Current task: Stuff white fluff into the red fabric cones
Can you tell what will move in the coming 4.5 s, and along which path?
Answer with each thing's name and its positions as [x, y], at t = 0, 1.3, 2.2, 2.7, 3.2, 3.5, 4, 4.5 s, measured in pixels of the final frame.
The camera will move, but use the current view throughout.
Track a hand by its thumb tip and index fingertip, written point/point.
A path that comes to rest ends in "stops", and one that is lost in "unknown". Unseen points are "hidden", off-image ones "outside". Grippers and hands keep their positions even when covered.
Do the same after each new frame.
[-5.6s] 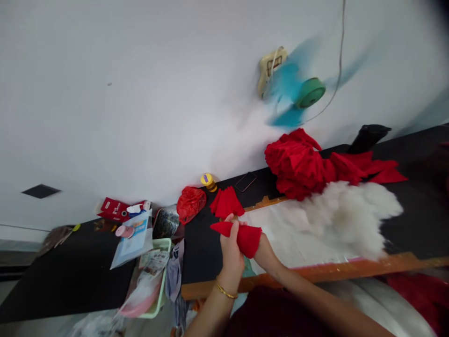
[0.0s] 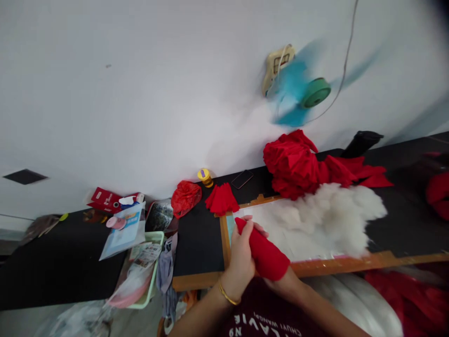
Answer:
red fabric cone: [263, 251] hidden [232, 228] stops
tuft of white fluff: hidden hidden [267, 213] [263, 215] [261, 227] [254, 228] [259, 230] [263, 228]

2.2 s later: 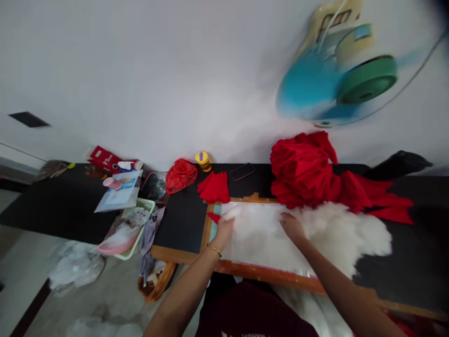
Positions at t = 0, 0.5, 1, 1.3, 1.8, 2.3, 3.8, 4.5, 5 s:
tuft of white fluff: [254, 214] [249, 215] [241, 229] [234, 229] [237, 232] [242, 231] [243, 229] [242, 233] [241, 238]
left hand: [239, 218]/[235, 216] [237, 220]/[234, 214] [239, 231]/[240, 231] [222, 228]/[221, 232] [231, 233]/[232, 231] [229, 227]/[228, 221] [242, 235]/[239, 215] [241, 242]/[246, 228] [238, 237]/[241, 223]
right hand: [281, 222]/[278, 215] [270, 226]/[265, 218] [243, 233]/[240, 226] [246, 227]/[250, 228] [248, 228]/[246, 227] [256, 227]/[258, 231] [252, 230]/[252, 230] [246, 236]/[245, 232] [249, 236]/[246, 232]

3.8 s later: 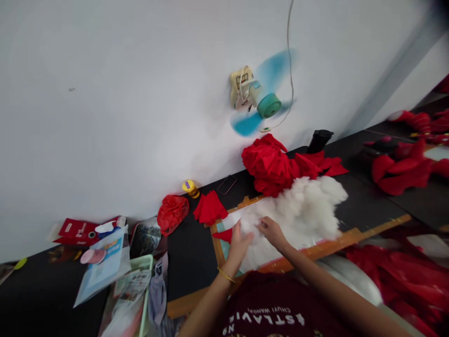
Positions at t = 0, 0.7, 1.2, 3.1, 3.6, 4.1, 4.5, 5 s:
left hand: [251, 234]/[242, 219] [254, 240]/[252, 227] [249, 237]/[246, 224] [254, 237]/[249, 229] [252, 237]/[251, 240] [251, 233]/[248, 231] [243, 229]/[241, 234] [246, 232]/[243, 231]
right hand: [258, 226]/[258, 227] [255, 233]/[253, 230] [257, 229]/[254, 229] [256, 230]/[255, 226] [254, 235]/[250, 229] [261, 233]/[256, 228] [262, 229]/[258, 226] [263, 230]/[260, 228]

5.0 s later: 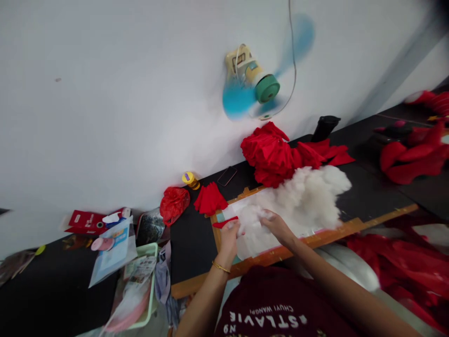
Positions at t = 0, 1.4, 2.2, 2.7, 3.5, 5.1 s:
red fabric cone: [224, 223] [224, 223] [224, 223] [224, 223] [230, 224] [193, 238]
tuft of white fluff: [249, 223] [249, 223] [252, 219] [251, 228] [260, 231] [221, 236]
left hand: [243, 222]/[240, 222] [247, 227]/[243, 220] [251, 223]/[247, 216] unknown
right hand: [260, 220]/[257, 218] [259, 227]/[257, 223] [259, 232]/[257, 203] [256, 240]/[249, 232] [255, 224]/[253, 228] [215, 232]/[214, 222]

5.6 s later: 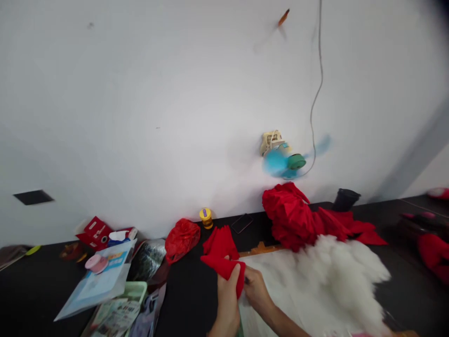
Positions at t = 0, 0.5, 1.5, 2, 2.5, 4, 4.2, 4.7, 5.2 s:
red fabric cone: [218, 270] [216, 266] [222, 264] [237, 268] [240, 269] [247, 271] [247, 268] [245, 270] [250, 273]
tuft of white fluff: [240, 280] [240, 275] [242, 274] [251, 274] hidden hidden hidden hidden hidden
right hand: [238, 278]/[230, 281] [242, 290]/[246, 267] [247, 289]/[245, 267] [248, 292]/[247, 298] [251, 290]/[246, 298] [256, 296]/[246, 285] [258, 287]/[248, 270] [267, 295]/[254, 290] [255, 301]/[257, 309]

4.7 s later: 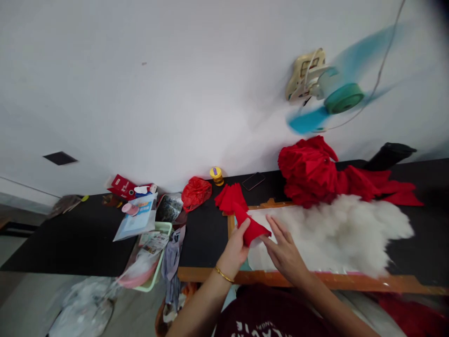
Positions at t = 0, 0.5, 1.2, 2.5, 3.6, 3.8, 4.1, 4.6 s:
red fabric cone: [251, 227] [258, 230] [252, 231] [251, 240] [251, 242] [253, 241] [250, 242] [247, 243]
left hand: [250, 220]/[251, 216] [256, 225]/[260, 223] [254, 229]/[253, 228] [259, 238]/[247, 222] [249, 233]/[247, 223] [259, 239]/[248, 224] [254, 238]/[249, 224] [250, 239]/[249, 230]
right hand: [272, 244]/[259, 240] [259, 248]/[260, 253] [258, 262]/[259, 261] [255, 261]/[249, 259] [258, 267]/[247, 263] [257, 263]/[246, 248] [264, 270]/[252, 263] [266, 272]/[254, 267]

